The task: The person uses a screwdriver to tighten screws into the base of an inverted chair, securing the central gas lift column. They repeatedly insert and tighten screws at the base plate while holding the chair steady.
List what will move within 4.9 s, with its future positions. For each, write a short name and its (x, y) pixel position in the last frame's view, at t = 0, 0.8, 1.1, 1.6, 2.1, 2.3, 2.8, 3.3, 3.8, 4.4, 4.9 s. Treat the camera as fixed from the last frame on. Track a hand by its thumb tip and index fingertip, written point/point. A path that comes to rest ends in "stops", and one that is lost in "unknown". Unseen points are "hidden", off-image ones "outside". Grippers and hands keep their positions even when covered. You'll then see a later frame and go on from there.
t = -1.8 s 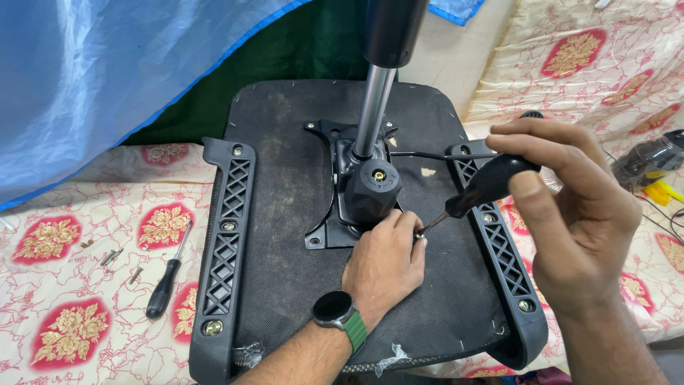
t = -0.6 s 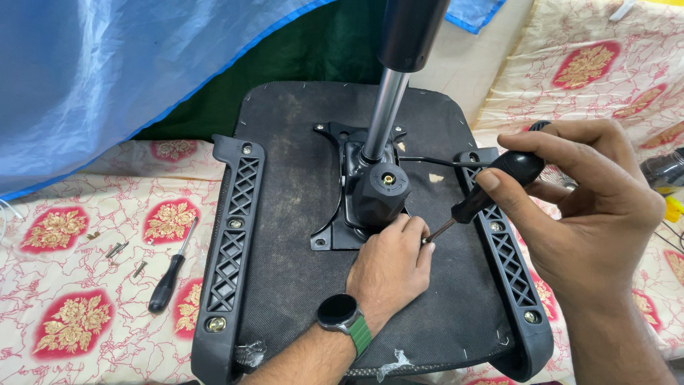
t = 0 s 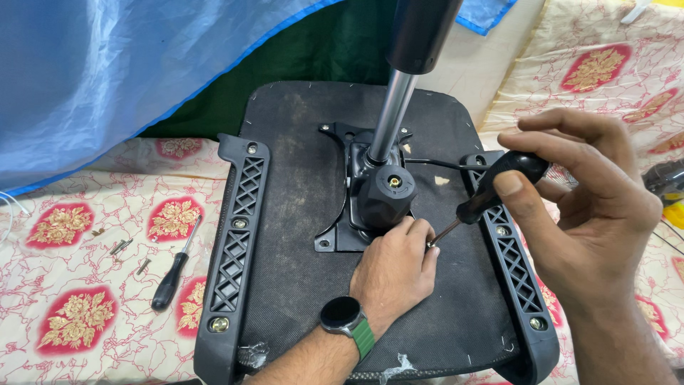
right hand: (506, 176)/(514, 137) (523, 155)/(515, 122) (545, 169)/(531, 120) (550, 150)/(528, 117) (511, 164)/(517, 138) (535, 156)/(528, 120) (543, 163)/(534, 111) (533, 156)/(527, 118) (508, 169)/(526, 131) (515, 156)/(533, 134) (504, 168)/(525, 140)

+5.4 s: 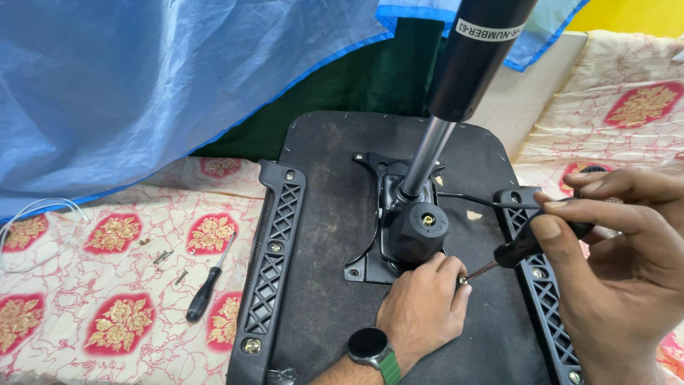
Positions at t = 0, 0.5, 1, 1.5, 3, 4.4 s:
large black-handled screwdriver: (524, 247) (520, 246) (512, 241) (508, 232) (513, 238) (523, 236)
right hand: (532, 209)/(555, 199) (557, 219)/(572, 207) (544, 221)/(554, 193) (566, 210)/(553, 174) (550, 215)/(552, 175) (571, 207)/(549, 177)

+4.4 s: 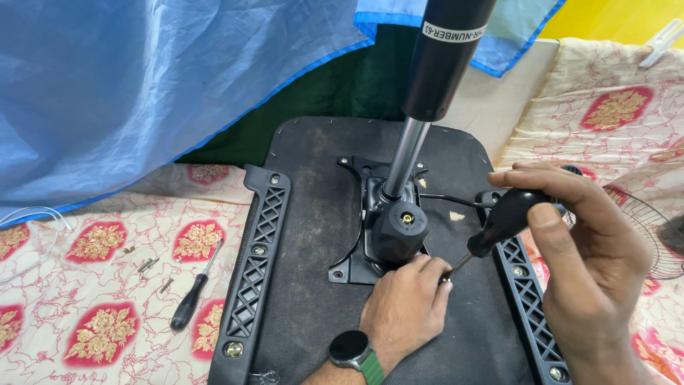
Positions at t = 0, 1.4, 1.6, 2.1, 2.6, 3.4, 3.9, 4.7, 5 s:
large black-handled screwdriver: (495, 231) (484, 235) (479, 243) (494, 236) (561, 228) (487, 291) (492, 286) stops
left hand: (451, 285)/(445, 272) (448, 285)/(445, 273) (449, 285)/(443, 274) (447, 287)/(440, 274) (443, 284)/(442, 276) (450, 290)/(435, 280) (450, 291)/(437, 278) (438, 295)/(438, 277) (441, 292)/(435, 278)
right hand: (537, 202)/(517, 175) (523, 206)/(508, 171) (508, 215)/(503, 189) (527, 201)/(532, 175) (614, 196)/(638, 173) (485, 313)/(489, 272) (452, 277)/(467, 288) (440, 279)/(447, 284) (444, 281)/(443, 281)

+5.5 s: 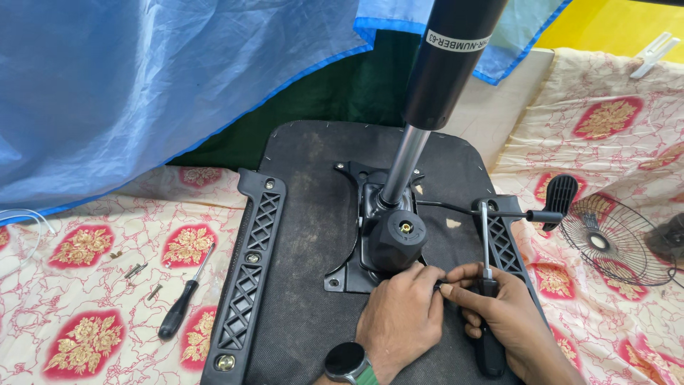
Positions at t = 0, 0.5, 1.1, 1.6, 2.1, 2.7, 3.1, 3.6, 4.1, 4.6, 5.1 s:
left hand: (439, 293)/(436, 279) (443, 295)/(433, 286) (448, 298)/(439, 287) (453, 298)/(444, 289) (456, 289)/(440, 286) (450, 292)/(439, 291) stops
right hand: (445, 287)/(448, 283) (449, 284)/(450, 281) (457, 274)/(452, 277) (462, 274)/(455, 278) (464, 271)/(458, 275) stops

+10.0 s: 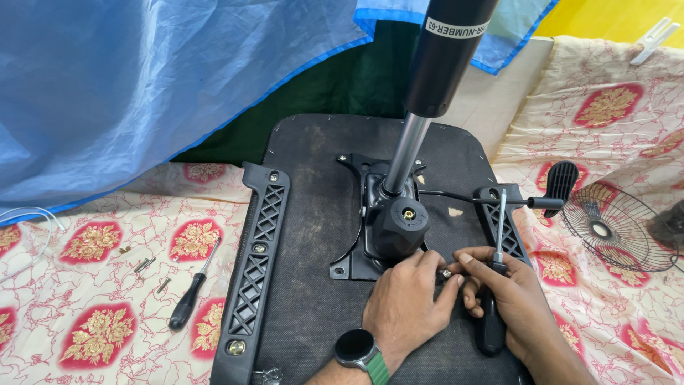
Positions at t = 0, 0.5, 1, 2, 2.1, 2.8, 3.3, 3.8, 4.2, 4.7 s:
right hand: (468, 257)/(459, 258) (469, 257)/(460, 258) (471, 256)/(460, 256) (469, 257)/(461, 258) (470, 256)/(461, 258) (468, 257)/(460, 257) (453, 272)/(456, 260) (453, 272)/(449, 260) (445, 272)/(455, 270) (449, 274)/(462, 275)

